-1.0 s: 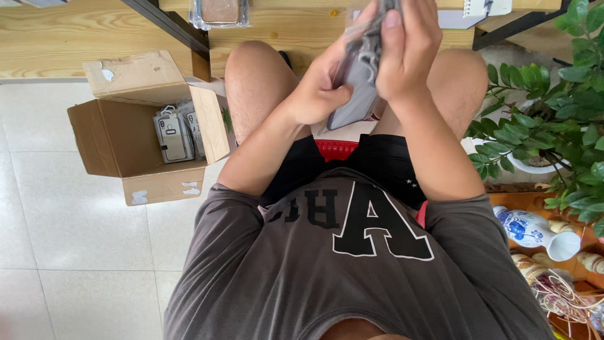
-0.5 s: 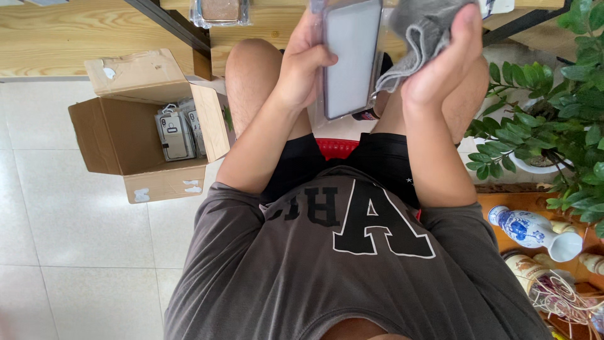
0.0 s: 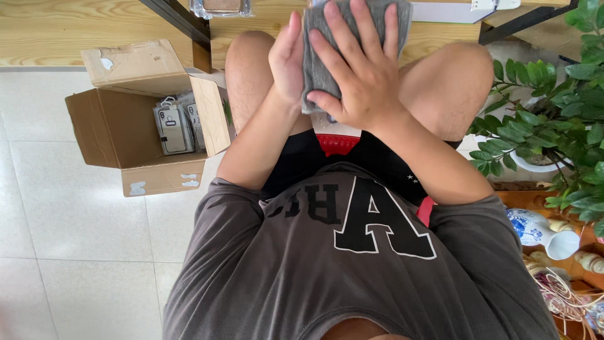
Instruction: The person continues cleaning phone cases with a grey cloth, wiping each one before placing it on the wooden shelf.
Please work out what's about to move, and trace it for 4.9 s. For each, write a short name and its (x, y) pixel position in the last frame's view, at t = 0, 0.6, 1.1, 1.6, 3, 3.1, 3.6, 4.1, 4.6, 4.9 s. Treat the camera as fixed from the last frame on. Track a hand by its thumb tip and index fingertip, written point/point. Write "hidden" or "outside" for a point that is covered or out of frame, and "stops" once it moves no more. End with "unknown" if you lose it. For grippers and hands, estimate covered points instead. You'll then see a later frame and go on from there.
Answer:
purple patterned phone case in clear plastic bag: (342, 52) (337, 49) (334, 44) (331, 41) (347, 43) (342, 41) (352, 39) (351, 52) (348, 37) (337, 33)
grey cloth: (353, 52) (347, 90) (369, 68) (316, 92) (342, 65) (340, 74) (339, 75) (350, 25) (342, 69) (338, 87)
left hand: (298, 17)/(336, 11) (306, 8)/(308, 1) unknown
right hand: (309, 102)/(310, 36) (323, 114)/(309, 103) (386, 68)/(387, 42) (322, 120)/(311, 93) (310, 116)/(311, 57) (312, 118)/(309, 71) (329, 106)/(329, 55) (352, 18)/outside (307, 125)/(319, 71) (342, 114)/(328, 98)

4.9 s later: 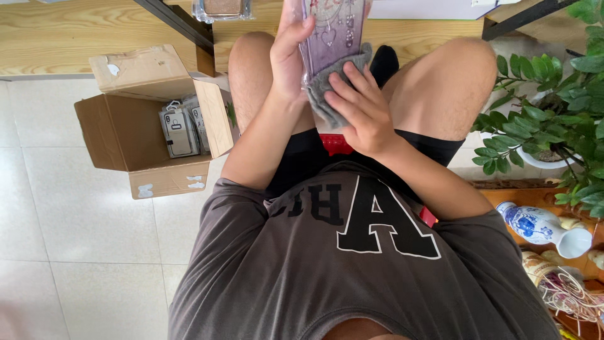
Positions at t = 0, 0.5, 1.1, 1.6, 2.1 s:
purple patterned phone case in clear plastic bag: (334, 34) (365, 55) (362, 60) (364, 48) (366, 36)
grey cloth: (338, 87) (393, 37) (386, 24) (363, 18) (410, 32)
left hand: (315, 25)/outside (369, 86)/(375, 26) (364, 76)/(373, 20) (360, 72)/(372, 74) (349, 62)/(373, 4)
right hand: (342, 114)/(328, 98) (390, 62)/(400, 11) (393, 44)/(387, 9) (346, 50)/(329, 12) (450, 2)/outside

